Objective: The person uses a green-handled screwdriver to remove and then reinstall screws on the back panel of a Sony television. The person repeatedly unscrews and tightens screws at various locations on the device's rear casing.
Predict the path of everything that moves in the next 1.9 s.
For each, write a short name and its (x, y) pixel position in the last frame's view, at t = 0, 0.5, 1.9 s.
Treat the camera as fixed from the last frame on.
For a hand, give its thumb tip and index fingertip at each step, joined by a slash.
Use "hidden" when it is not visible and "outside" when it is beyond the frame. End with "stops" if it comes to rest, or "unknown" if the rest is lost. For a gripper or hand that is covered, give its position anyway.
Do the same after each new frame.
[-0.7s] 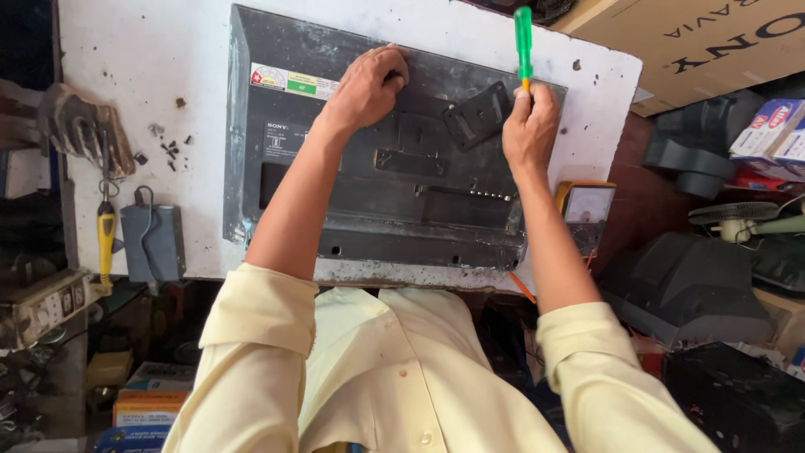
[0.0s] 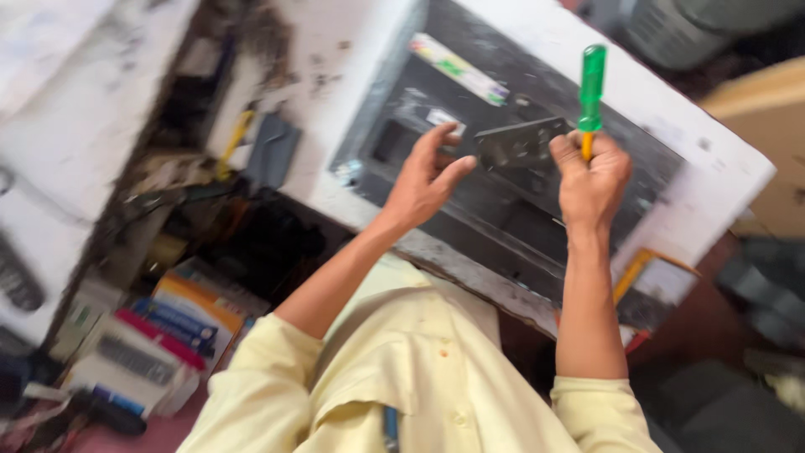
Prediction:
green-handled screwdriver: (590, 107) (496, 108) (598, 103)
black rectangular mounting plate: (522, 143) (351, 63) (382, 6)
left hand: (462, 160)/(456, 139) (330, 77)/(338, 77) (578, 109)/(609, 65)
right hand: (556, 141)/(563, 152) (496, 134)/(482, 129) (564, 108)/(577, 105)

